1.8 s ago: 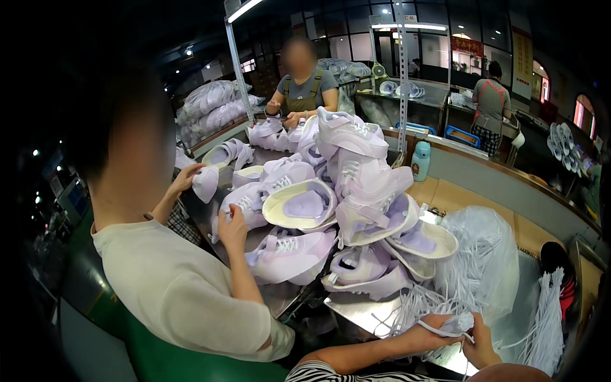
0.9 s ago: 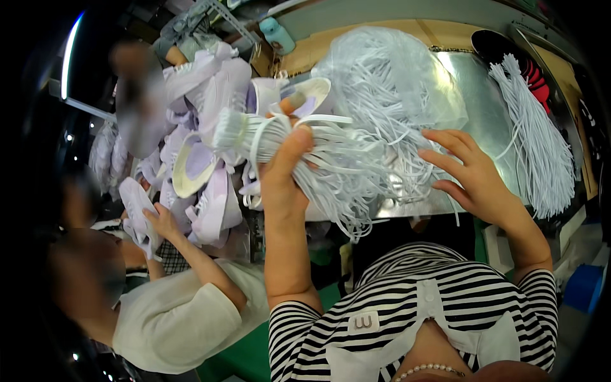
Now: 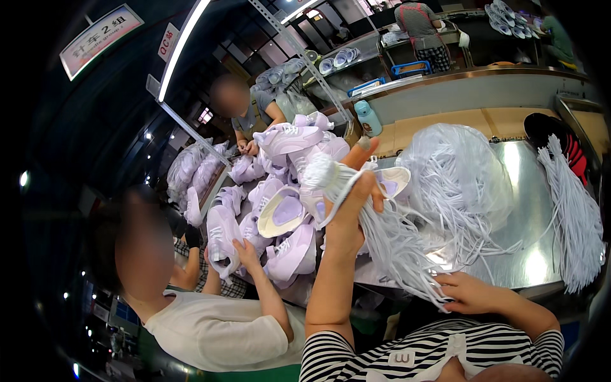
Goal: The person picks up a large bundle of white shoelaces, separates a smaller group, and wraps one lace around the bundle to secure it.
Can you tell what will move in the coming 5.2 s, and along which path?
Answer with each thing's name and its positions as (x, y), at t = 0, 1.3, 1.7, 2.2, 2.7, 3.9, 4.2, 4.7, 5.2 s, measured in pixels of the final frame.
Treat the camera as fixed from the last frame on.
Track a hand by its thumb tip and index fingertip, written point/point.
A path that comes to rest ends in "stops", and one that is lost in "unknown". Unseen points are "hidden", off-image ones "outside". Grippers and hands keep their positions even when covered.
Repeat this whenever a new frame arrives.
bundle of white shoelaces: (380, 222) (373, 183) (372, 183) (372, 197) (371, 202) (425, 255) (423, 266) (395, 227) (378, 215)
left hand: (363, 174)/(363, 143) (334, 104)/(339, 107) (326, 119)/(328, 122) (329, 129)/(331, 132) (347, 130)/(349, 133) (417, 224)/(418, 222) (442, 243)/(444, 226) (381, 177)/(379, 169) (346, 164)/(343, 161)
right hand: (444, 311)/(435, 293) (464, 277)/(459, 269) (484, 275)/(481, 271) (478, 295)/(471, 291) (463, 328)/(446, 308) (515, 251)/(513, 251) (515, 248)/(510, 252) (547, 233)/(542, 238) (518, 275)/(518, 273)

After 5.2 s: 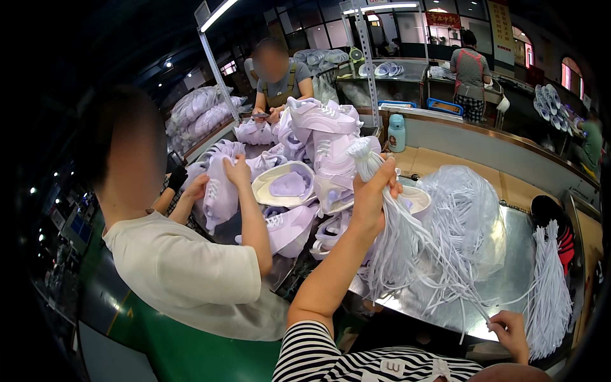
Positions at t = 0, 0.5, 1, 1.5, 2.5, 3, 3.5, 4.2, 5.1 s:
bundle of white shoelaces: (393, 224) (390, 221) (397, 222) (445, 224) (456, 211) (406, 193) (402, 201) (395, 201) (431, 217)
left hand: (391, 162)/(386, 159) (383, 158)/(379, 157) (395, 165)/(391, 163) (464, 148)/(463, 144) (474, 160)/(471, 144) (378, 101)/(378, 105) (395, 117)/(390, 121) (385, 129)/(383, 133) (430, 140)/(425, 136)
right hand: (490, 326)/(491, 324) (468, 339)/(468, 336) (458, 335)/(459, 328) (409, 311)/(409, 288) (405, 303)/(405, 280) (408, 337)/(408, 327) (437, 327)/(439, 321) (440, 317)/(438, 306) (424, 312)/(420, 303)

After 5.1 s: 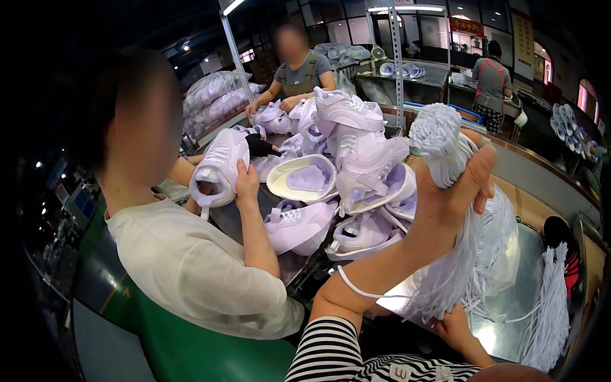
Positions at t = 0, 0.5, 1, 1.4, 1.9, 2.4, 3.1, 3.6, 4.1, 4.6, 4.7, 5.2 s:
bundle of white shoelaces: (460, 229) (431, 217) (435, 220) (479, 250) (450, 229) (446, 230) (440, 230) (421, 220) (419, 220) (412, 221) (412, 221) (407, 224)
left hand: (489, 154)/(481, 147) (435, 130)/(430, 131) (453, 149)/(446, 143) (531, 231)/(526, 218) (467, 153)/(461, 153) (458, 158)/(454, 159) (447, 154)/(443, 153) (418, 149)/(414, 149) (406, 146)/(403, 149) (394, 149)/(392, 152) (395, 151)/(393, 154) (390, 151)/(387, 152)
right hand: (434, 323)/(431, 313) (436, 340)/(434, 334) (464, 318)/(463, 308) (434, 310)/(432, 289) (433, 321)/(431, 310) (440, 325)/(439, 315) (452, 329)/(452, 321) (506, 307)/(501, 308) (516, 315)/(506, 323) (508, 318)/(502, 320) (505, 320)/(500, 324) (478, 343)/(477, 343)

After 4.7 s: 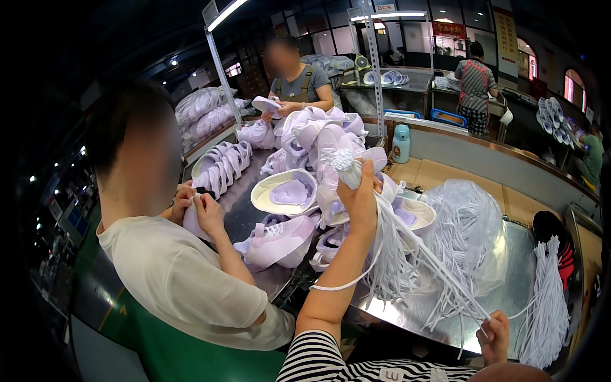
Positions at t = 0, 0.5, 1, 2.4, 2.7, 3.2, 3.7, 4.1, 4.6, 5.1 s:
bundle of white shoelaces: (390, 229) (385, 233) (380, 232) (441, 268) (425, 235) (429, 227) (437, 225) (442, 219) (428, 219) (437, 229)
left hand: (368, 162)/(367, 165) (363, 162)/(361, 164) (360, 162)/(360, 165) (482, 218)/(481, 205) (436, 153)/(431, 158) (456, 170)/(448, 157) (463, 161)/(456, 159) (468, 158)/(459, 143) (455, 159)/(447, 152) (467, 178)/(463, 175)
right hand: (496, 319)/(491, 324) (470, 344)/(469, 344) (451, 352)/(448, 353) (417, 331)/(419, 315) (429, 349)/(430, 342) (459, 325)/(464, 314) (409, 327)/(411, 301) (442, 319)/(446, 303) (406, 310)/(405, 293) (465, 290)/(473, 276)

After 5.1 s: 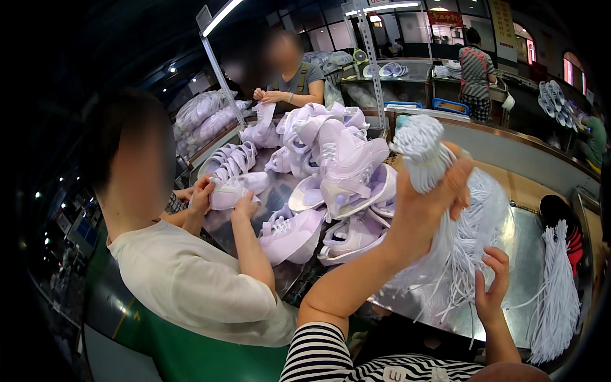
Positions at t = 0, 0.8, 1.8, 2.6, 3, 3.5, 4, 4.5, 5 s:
bundle of white shoelaces: (437, 215) (364, 243) (401, 338) (405, 345) (402, 352) (400, 363) (421, 351) (444, 320) (414, 305)
left hand: (464, 162)/(460, 159) (347, 183)/(354, 175) (430, 343)/(429, 341) (417, 364)/(418, 362) outside/(433, 381) outside (429, 374)/(429, 372) (432, 331)/(435, 324) (414, 308)/(414, 295)
right hand: (473, 278)/(480, 263) (401, 356)/(396, 353) (426, 334)/(426, 316) (431, 346)/(431, 343) (441, 364)/(440, 362) (472, 329)/(474, 329) (517, 282)/(517, 277) (476, 310)/(463, 305) (423, 310)/(429, 293)

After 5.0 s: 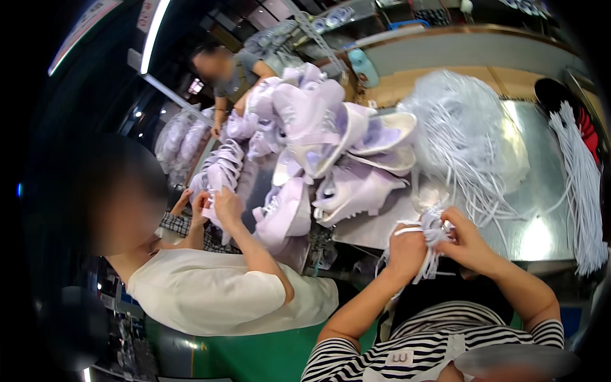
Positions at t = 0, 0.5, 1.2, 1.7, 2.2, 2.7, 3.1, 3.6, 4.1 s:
bundle of white shoelaces: (428, 239) (427, 233) (427, 225) (421, 224) (392, 219) (399, 220) (404, 215) (414, 219) (413, 219)
left hand: (431, 242)/(425, 228) (440, 219)/(432, 215) (425, 213)/(421, 209) (422, 208)/(420, 202) (414, 217)/(413, 204) (409, 210)/(412, 210) (419, 211)/(416, 210) (422, 225)/(425, 214) (423, 230)/(423, 218)
right hand: (436, 242)/(436, 222) (439, 277)/(436, 269) (439, 287)/(434, 280) (439, 248)/(439, 247) (442, 216)/(441, 197) (433, 209)/(428, 208) (432, 214)/(432, 201) (437, 232)/(435, 227) (436, 235)/(437, 230)

